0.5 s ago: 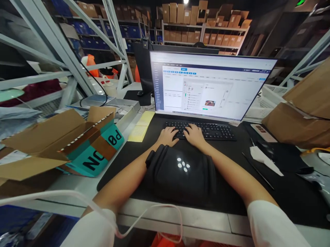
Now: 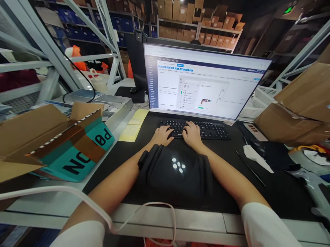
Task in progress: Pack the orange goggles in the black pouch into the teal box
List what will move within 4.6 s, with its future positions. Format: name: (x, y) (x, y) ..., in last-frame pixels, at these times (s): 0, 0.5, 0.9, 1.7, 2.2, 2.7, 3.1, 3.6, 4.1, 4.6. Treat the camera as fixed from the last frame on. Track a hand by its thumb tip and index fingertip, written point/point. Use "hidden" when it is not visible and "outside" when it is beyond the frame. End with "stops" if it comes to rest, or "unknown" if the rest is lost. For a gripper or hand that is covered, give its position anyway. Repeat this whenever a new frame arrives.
teal cardboard box: (70, 145) (70, 145) (70, 145) (70, 145) (70, 145) (70, 145) (70, 145) (70, 145) (70, 145) (75, 150)
black computer mouse: (259, 148) (259, 148) (251, 138) (257, 145) (258, 144) (256, 144) (255, 144) (255, 144) (256, 143) (255, 146)
left hand: (172, 137)/(173, 129) (172, 137)/(173, 129) (173, 137)/(173, 128) (172, 136)/(172, 128) (172, 137)/(172, 129) (172, 137)/(172, 129) (171, 137)/(172, 129) (171, 137)/(172, 129) (170, 132)/(170, 126) (59, 137)/(47, 127)
right hand: (183, 131)/(182, 130) (182, 133)/(181, 126) (244, 137)/(245, 134) (252, 145)/(253, 140) (254, 145)/(257, 141) (252, 144)/(256, 141) (251, 145)/(254, 140) (252, 144)/(252, 140) (253, 143)/(256, 139) (245, 145)/(242, 141)

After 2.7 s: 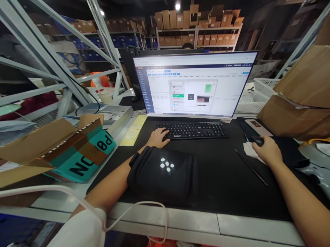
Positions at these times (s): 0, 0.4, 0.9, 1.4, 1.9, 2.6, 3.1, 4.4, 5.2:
teal cardboard box: (72, 151) (72, 151) (72, 151) (72, 151) (78, 155) (90, 152) (168, 174) (181, 186) (177, 186)
black zip pouch: (163, 174) (163, 174) (163, 174) (163, 174) (163, 174) hidden hidden (170, 170) (175, 164)
black computer mouse: (257, 140) (256, 140) (256, 141) (257, 139) (248, 142) (250, 189) (250, 189) hidden hidden
left hand: (168, 139)/(169, 131) (168, 139)/(169, 131) (168, 139)/(169, 131) (166, 135)/(166, 129) (59, 144)/(52, 137) (56, 178)/(58, 185) (124, 238)/(139, 229) (141, 202)/(133, 190) (131, 176)/(138, 156)
right hand: (253, 141)/(259, 137) (253, 142)/(257, 137) (253, 141)/(255, 137) (254, 139)/(258, 135) (240, 142)/(238, 138) unknown

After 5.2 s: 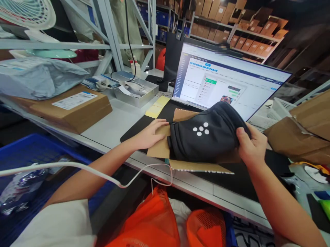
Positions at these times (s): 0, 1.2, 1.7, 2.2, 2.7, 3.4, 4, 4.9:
teal cardboard box: (188, 156) (183, 143) (186, 145) (193, 144) (201, 146) (199, 151) (199, 153) (198, 155)
black zip pouch: (207, 133) (198, 124) (194, 132) (205, 130) (219, 128) (219, 129) (219, 129) (209, 135)
left hand: (165, 135)/(169, 124) (170, 133)/(172, 121) (172, 133)/(174, 122) (169, 136)/(170, 124) (178, 130)/(176, 119) (181, 127)/(183, 121) (179, 122)/(177, 117) (186, 139)/(178, 133)
right hand: (236, 128)/(230, 121) (194, 132)/(187, 121) (184, 129)/(185, 111) (212, 123)/(209, 107) (240, 120)/(238, 105) unknown

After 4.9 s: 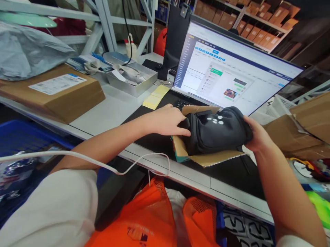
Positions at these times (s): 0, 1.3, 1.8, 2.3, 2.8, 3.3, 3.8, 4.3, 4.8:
teal cardboard box: (201, 152) (202, 150) (208, 154) (206, 145) (205, 147) (204, 146) (209, 148) stops
black zip pouch: (216, 132) (214, 131) (217, 133) (220, 126) (220, 133) (219, 132) (218, 136) (209, 128) (211, 127)
left hand: (188, 135)/(181, 128) (185, 122)/(180, 119) (184, 119)/(182, 114) (200, 94)/(193, 99) (206, 115)/(201, 116) (210, 108)/(202, 113) (205, 127)/(202, 109) (203, 106)/(198, 109) (201, 98)/(197, 114)

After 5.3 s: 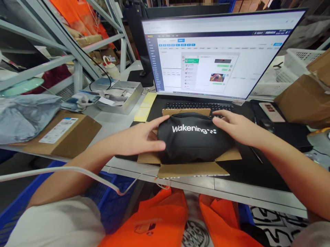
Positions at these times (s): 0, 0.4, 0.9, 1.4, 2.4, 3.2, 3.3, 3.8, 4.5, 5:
black zip pouch: (193, 139) (192, 141) (191, 139) (189, 140) (186, 141) (188, 144) stops
left hand: (168, 142)/(168, 115) (168, 155)/(169, 122) (181, 152)/(184, 123) (187, 157)/(195, 126) (175, 146)/(182, 123) (185, 154)/(191, 125) (185, 159)/(192, 126) (185, 158)/(192, 132) (169, 155)/(176, 131) (134, 139)/(142, 119)
right hand: (211, 120)/(210, 116) (207, 142)/(209, 117) (201, 141)/(203, 117) (189, 150)/(184, 119) (193, 152)/(191, 122) (192, 158)/(188, 126) (192, 160)/(188, 127) (189, 159)/(187, 133) (205, 154)/(200, 131) (237, 140)/(233, 119)

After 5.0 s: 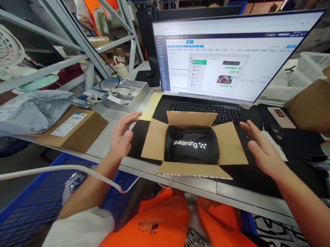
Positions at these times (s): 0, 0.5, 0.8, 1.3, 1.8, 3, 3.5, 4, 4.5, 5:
black computer mouse: (276, 133) (276, 133) (276, 133) (276, 133) (276, 133) (276, 133) (276, 133) (276, 133) (276, 133) (276, 126)
left hand: (139, 137)/(148, 118) (174, 162)/(181, 131) (182, 158)/(188, 134) (180, 134)/(165, 102) (184, 133)/(176, 119) (195, 150)/(204, 139) (189, 128)/(201, 124) (187, 153)/(190, 124) (186, 171)/(201, 134) (186, 163)/(199, 133)
right hand: (242, 144)/(239, 122) (219, 161)/(209, 133) (204, 153)/(196, 134) (224, 187)/(205, 140) (208, 164)/(197, 150) (203, 153)/(207, 156) (202, 143)/(213, 125) (202, 143)/(217, 124) (200, 143)/(199, 133) (267, 123)/(266, 121)

